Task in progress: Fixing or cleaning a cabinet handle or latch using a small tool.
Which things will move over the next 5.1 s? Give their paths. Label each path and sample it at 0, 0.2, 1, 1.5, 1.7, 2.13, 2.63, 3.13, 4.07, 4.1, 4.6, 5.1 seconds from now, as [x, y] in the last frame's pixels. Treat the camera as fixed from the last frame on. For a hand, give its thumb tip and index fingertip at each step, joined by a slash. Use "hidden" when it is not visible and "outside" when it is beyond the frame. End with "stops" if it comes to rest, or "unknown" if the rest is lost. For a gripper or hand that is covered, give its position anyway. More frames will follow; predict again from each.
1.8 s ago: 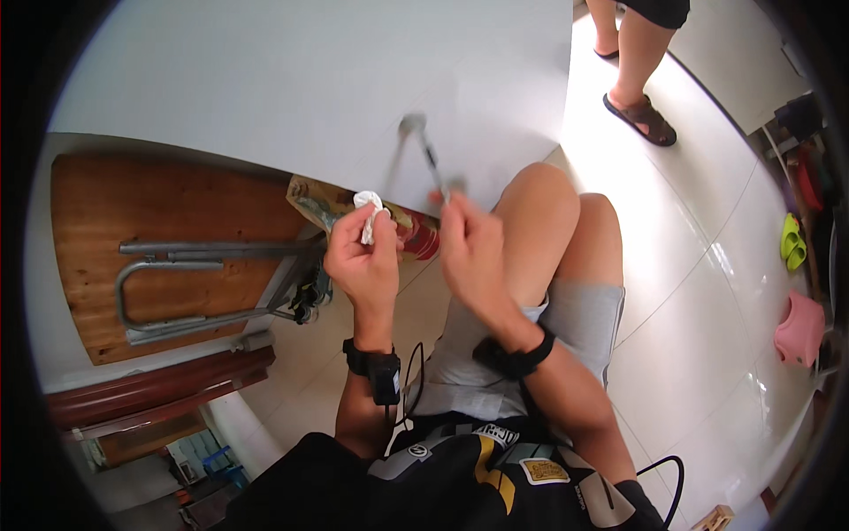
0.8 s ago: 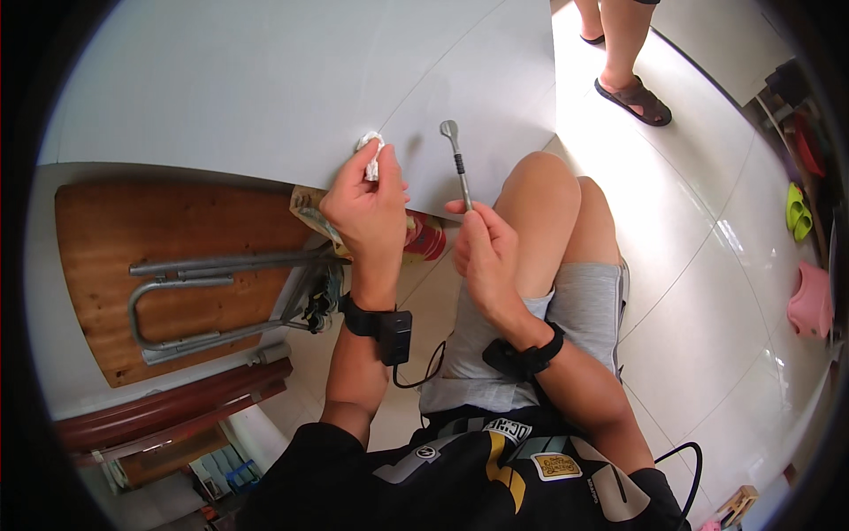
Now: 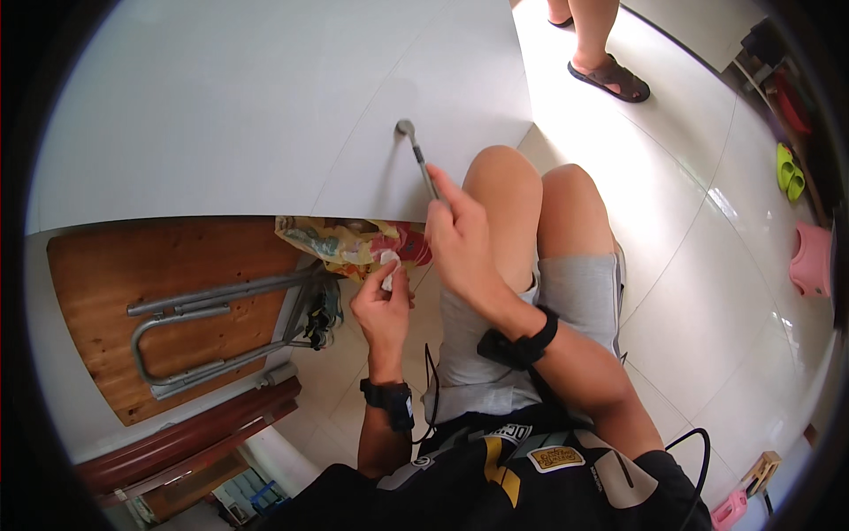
small gray long-handled brush: [419, 155] [389, 207] [420, 150] [411, 162] [396, 177] [442, 110] [429, 139] [464, 154] [401, 216] [401, 208] [396, 218] [372, 219]
crumpled white tissue: [389, 265] [385, 241] [407, 243] [404, 246] [404, 245] [400, 241] [406, 234] [362, 167] [412, 274] [412, 271] [438, 257] [441, 263]
left hand: [402, 268]/[397, 262] [400, 245]/[391, 233] [419, 254]/[411, 245] [417, 254]/[410, 244] [417, 253]/[407, 242] [414, 249]/[406, 238] [419, 243]/[410, 232] [386, 174]/[378, 165] [422, 268]/[424, 269] [422, 268]/[426, 270] [447, 251]/[445, 247] [447, 257]/[446, 251]
right hand: [437, 208]/[429, 171] [421, 242]/[409, 207] [442, 205]/[427, 175] [438, 210]/[422, 182] [424, 220]/[405, 190] [460, 163]/[444, 134] [448, 186]/[433, 157] [490, 211]/[475, 177] [427, 251]/[419, 227] [427, 246]/[419, 222] [424, 255]/[415, 228] [405, 263]/[392, 229]

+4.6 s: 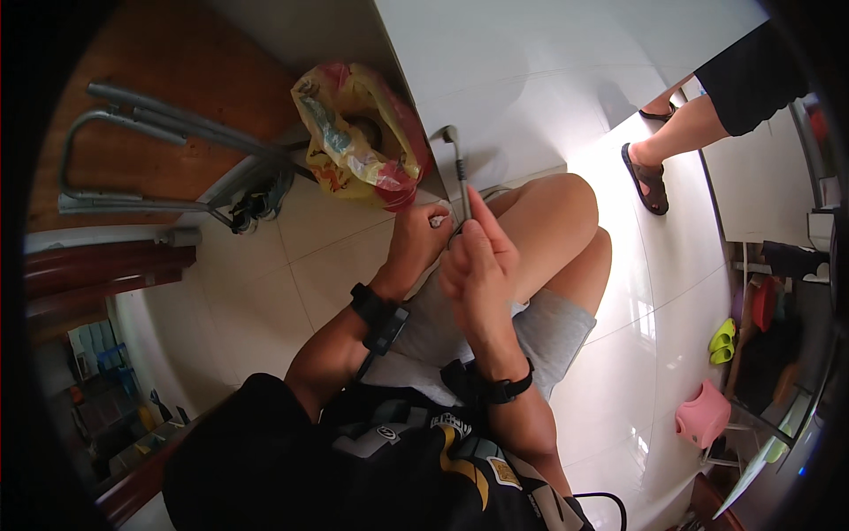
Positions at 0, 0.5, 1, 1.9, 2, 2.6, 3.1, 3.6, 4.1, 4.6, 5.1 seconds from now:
small gray long-handled brush: [460, 169] [450, 155] [482, 168] [505, 150] [495, 144] [525, 141] [522, 135] [561, 172] [547, 138] [528, 138] [530, 149]
crumpled white tissue: [436, 220] [434, 228] [436, 231] [437, 232] [437, 230] [438, 229] [452, 177] [449, 184] [447, 190] [445, 195] [447, 203]
left hand: [450, 221]/[447, 215] [446, 226]/[444, 220] [448, 231]/[445, 223] [451, 229]/[448, 221] [450, 230]/[448, 222] [453, 227]/[450, 220] [462, 186]/[457, 174] [475, 159]/[471, 161] [414, 227]/[412, 232] [456, 203]/[455, 196] [460, 212]/[456, 204]
right hand: [470, 222]/[466, 189] [461, 220]/[457, 177] [486, 213]/[485, 181] [515, 197]/[510, 164] [510, 200]/[504, 164] [528, 190]/[523, 157] [522, 190]/[519, 155] [546, 235]/[558, 194] [540, 204]/[553, 166] [538, 196]/[545, 164] [528, 196]/[538, 167]

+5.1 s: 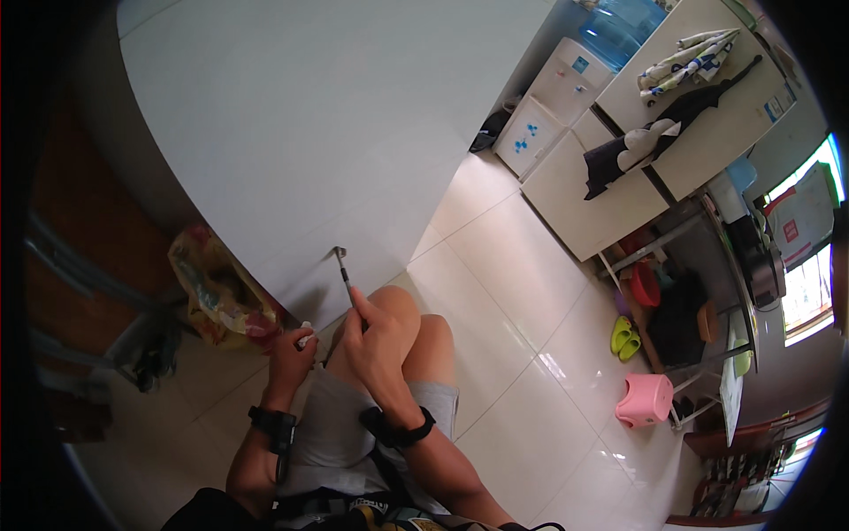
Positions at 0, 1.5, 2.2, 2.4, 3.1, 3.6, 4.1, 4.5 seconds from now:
small gray long-handled brush: [344, 273] [302, 300] [295, 295] [316, 296] [296, 285] [294, 289] [289, 297] [287, 297]
crumpled white tissue: [305, 335] hidden hidden hidden hidden [304, 315] [301, 319] hidden
left hand: [317, 339]/[314, 333] [307, 334]/[305, 333] [302, 332]/[302, 335] [309, 326]/[309, 331] [301, 329]/[298, 315] [305, 342]/[303, 329] [302, 349]/[299, 337] [301, 350]/[298, 337]
right hand: [352, 310]/[353, 285] [291, 340]/[298, 313] [285, 337]/[296, 316] [296, 332]/[305, 311] [292, 332]/[305, 304] [285, 336]/[303, 311] [282, 338]/[299, 318] [298, 341]/[300, 316]

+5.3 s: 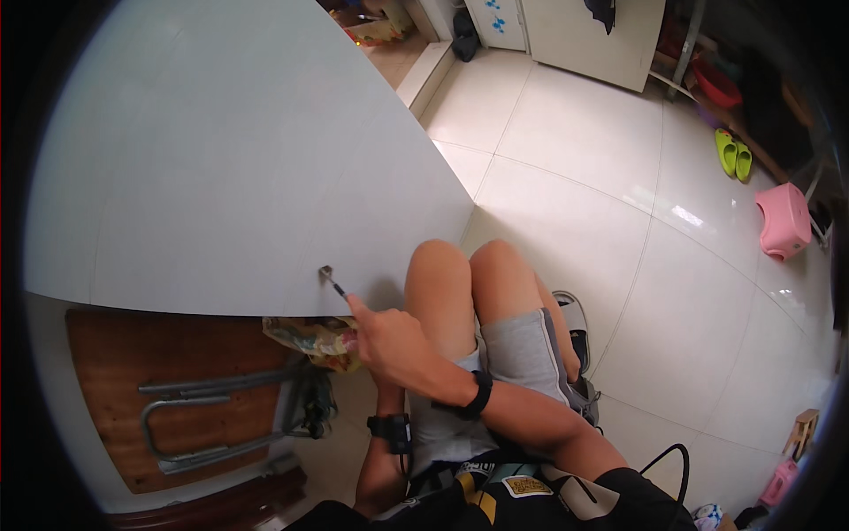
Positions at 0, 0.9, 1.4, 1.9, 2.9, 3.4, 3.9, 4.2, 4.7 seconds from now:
small gray long-handled brush: [338, 288] [336, 272] [334, 273] [357, 310] [355, 261] [650, 270] [630, 403] [608, 421] [618, 418]
left hand: [397, 326]/[389, 317] [396, 337]/[390, 331] [396, 337]/[389, 331] [388, 341]/[380, 334] [355, 332]/[343, 323] [412, 315]/[405, 302] stops
right hand: [365, 334]/[364, 296] [363, 320]/[360, 284] [359, 324]/[356, 285] [367, 353]/[363, 313] [377, 324]/[378, 284] [648, 292]/[649, 280] [632, 416]/[627, 426] [605, 439]/[606, 446] [606, 443]/[607, 440]

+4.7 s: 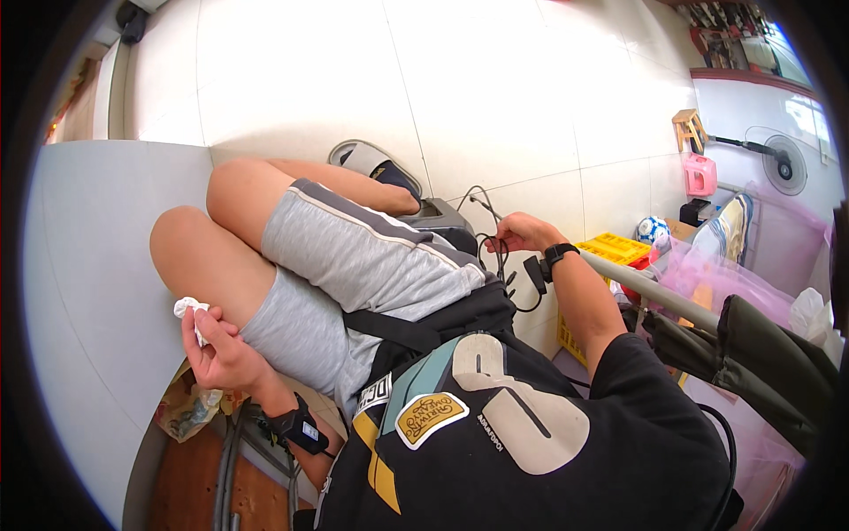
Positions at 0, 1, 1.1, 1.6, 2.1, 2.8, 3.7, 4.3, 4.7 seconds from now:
small gray long-handled brush: [488, 208] [466, 123] [451, 121] [407, 111] [421, 88] [596, 75] [620, 121] [674, 12] outside
crumpled white tissue: [191, 312] [195, 309] [194, 312] [197, 317] [199, 306] [184, 307] [178, 308] [189, 325] [209, 319]
black cable: [499, 247] [473, 192] [461, 194] [409, 206] [409, 194] [560, 142] [611, 180] [620, 100] [211, 214]
left hand: [195, 314]/[190, 306] [200, 314]/[194, 306] [200, 317]/[193, 309] [204, 322]/[199, 311] [209, 308]/[200, 299] [192, 308]/[185, 301] [186, 306]/[178, 302] [192, 327]/[186, 320] [213, 327]/[206, 320]
right hand: [498, 238]/[495, 234] [478, 155]/[478, 158] [468, 154]/[469, 156] [436, 175]/[447, 166] [450, 133]/[457, 149] [581, 95]/[574, 103] [614, 151]/[618, 160] [671, 22]/[660, 41] outside/[419, 7]

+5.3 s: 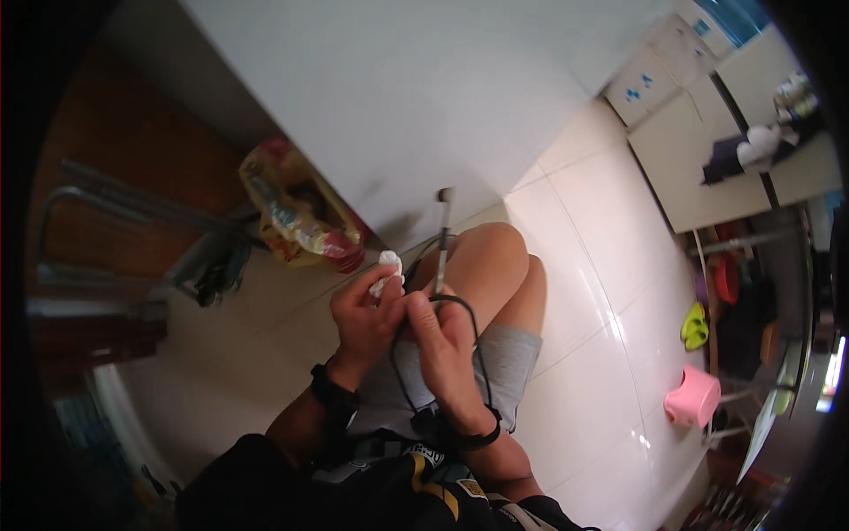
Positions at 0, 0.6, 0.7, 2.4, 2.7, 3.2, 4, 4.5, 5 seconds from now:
small gray long-handled brush: [443, 240] [386, 225] [387, 224] [401, 220] [403, 220] [403, 212] [417, 201] [417, 201] [381, 244]
crumpled white tissue: [387, 269] [344, 257] [345, 256] [336, 185] [336, 209] [344, 212] [343, 219] [340, 225] [330, 230]
black cable: [467, 308] [422, 287] [423, 286] [450, 262] [453, 265] [451, 262] [457, 254] [451, 253] [458, 291]
left hand: [396, 280]/[392, 268] [354, 267]/[351, 255] [354, 267]/[351, 255] [353, 205]/[345, 187] [354, 217]/[348, 200] [363, 222]/[357, 207] [361, 230]/[356, 215] [357, 235]/[353, 218] [345, 238]/[340, 221]
right hand: [421, 291]/[410, 306] [385, 268]/[376, 301] [385, 267]/[376, 300] [408, 240]/[412, 282] [410, 240]/[414, 280] [409, 237]/[406, 272] [411, 231]/[399, 266] [416, 228]/[408, 266] [409, 270]/[420, 308]

